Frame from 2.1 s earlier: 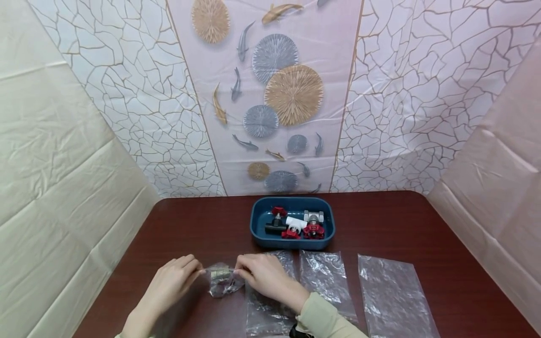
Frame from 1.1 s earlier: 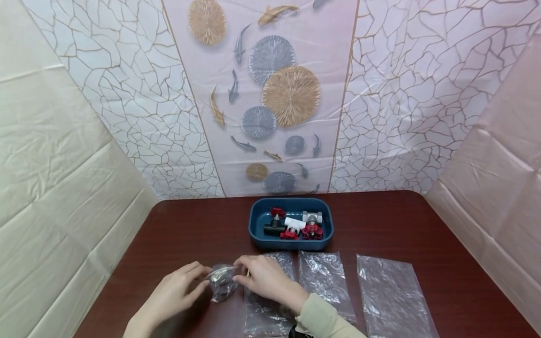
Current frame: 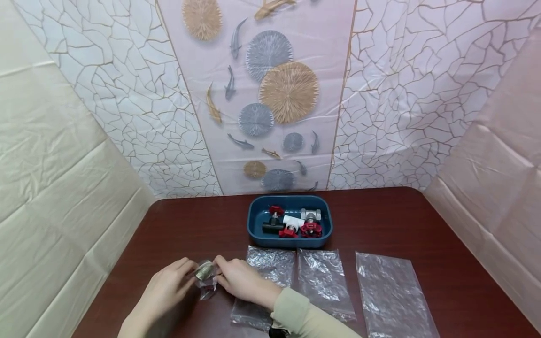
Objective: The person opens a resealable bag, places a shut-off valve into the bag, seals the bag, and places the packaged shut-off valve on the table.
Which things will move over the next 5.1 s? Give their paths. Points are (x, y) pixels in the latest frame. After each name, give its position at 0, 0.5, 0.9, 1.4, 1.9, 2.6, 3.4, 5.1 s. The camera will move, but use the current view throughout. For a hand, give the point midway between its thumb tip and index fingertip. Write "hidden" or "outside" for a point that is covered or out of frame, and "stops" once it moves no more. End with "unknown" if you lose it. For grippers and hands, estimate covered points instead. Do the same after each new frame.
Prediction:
small clear bag containing a brass valve: (205, 277) (203, 278) (191, 278) stops
clear resealable bag: (265, 289) (265, 289) (265, 289) (265, 289) (267, 290) (266, 291) (268, 272) (262, 268)
left hand: (204, 274) (205, 275) (225, 264) (254, 282) (263, 317) (265, 325) (270, 278) (266, 275)
right hand: (220, 271) (222, 267) (258, 252) (278, 270) (278, 316) (282, 327) (281, 280) (271, 277)

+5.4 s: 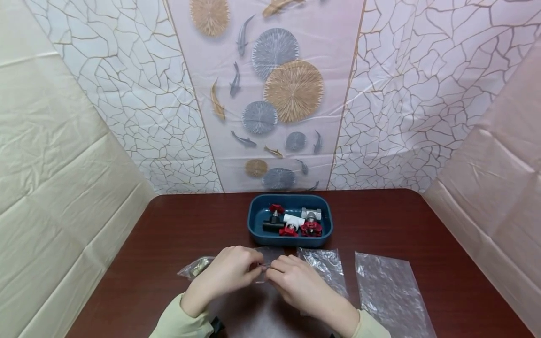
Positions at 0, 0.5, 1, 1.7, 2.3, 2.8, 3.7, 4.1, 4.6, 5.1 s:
black shut-off valve with red handwheel: (274, 220) (274, 220) (274, 220) (274, 220) (274, 220) (267, 219) (263, 221) (264, 219) (265, 219) (277, 210)
left hand: (269, 269) (254, 237) (262, 239) (264, 242) (264, 244) (267, 245) (263, 246) (264, 248) (262, 250) (261, 252)
right hand: (272, 278) (277, 294) (279, 289) (310, 238) (276, 221) (270, 224) (263, 220) (267, 219) (270, 221) (280, 208)

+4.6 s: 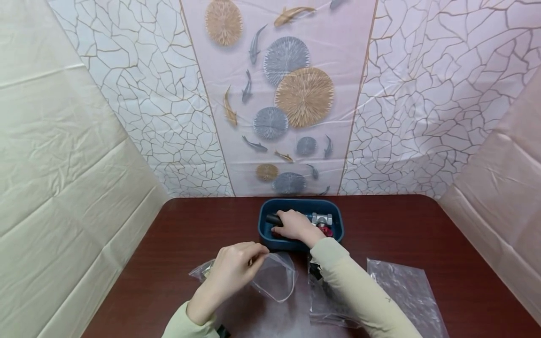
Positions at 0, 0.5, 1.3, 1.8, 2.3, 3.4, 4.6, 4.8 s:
clear resealable bag: (272, 276) (270, 276) (276, 275) (266, 269) (272, 265) (277, 265) stops
black shut-off valve with red handwheel: (276, 223) (287, 214) (299, 245) (284, 269) (283, 282) (286, 281) (289, 275) (292, 273)
left hand: (273, 253) (271, 256) (278, 252) (279, 242) (281, 242) (285, 246) stops
right hand: (280, 225) (290, 212) (297, 244) (287, 270) (283, 277) (288, 276) (290, 272) (291, 269)

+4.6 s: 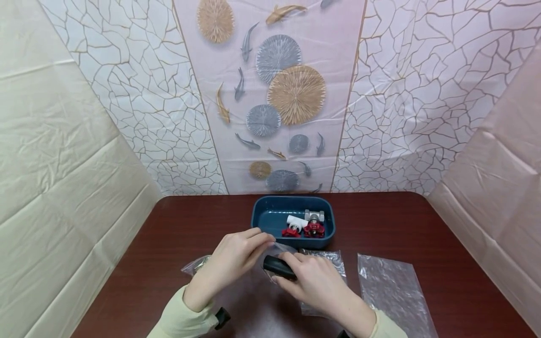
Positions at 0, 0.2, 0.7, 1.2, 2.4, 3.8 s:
black shut-off valve with red handwheel: (278, 268) (280, 266) (279, 274) (278, 270) (265, 270) (267, 276)
left hand: (279, 242) (279, 242) (281, 243) (280, 241) (267, 236) (257, 277)

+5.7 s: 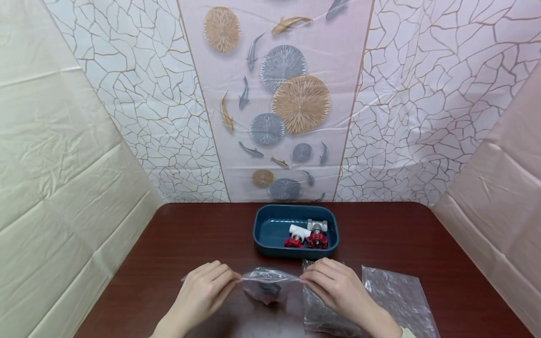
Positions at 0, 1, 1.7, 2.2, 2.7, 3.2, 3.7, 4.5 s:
right hand: (306, 279) (301, 285) (302, 283) (296, 284) (298, 286) (297, 285) (292, 288) (290, 291)

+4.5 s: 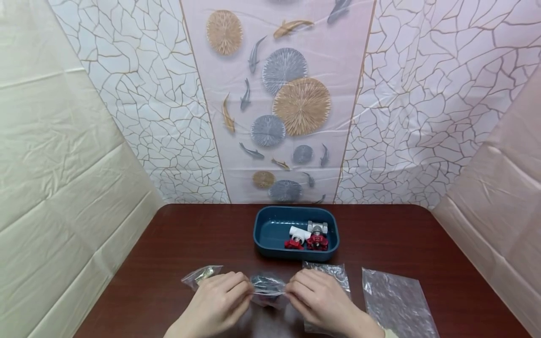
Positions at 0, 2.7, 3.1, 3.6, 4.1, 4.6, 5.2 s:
clear resealable bag: (269, 291) (281, 298) (277, 295) (273, 292) stops
left hand: (258, 291) (281, 297) (276, 296) (268, 292) (259, 289) (252, 288) (248, 292)
right hand: (291, 292) (291, 301) (294, 302) stops

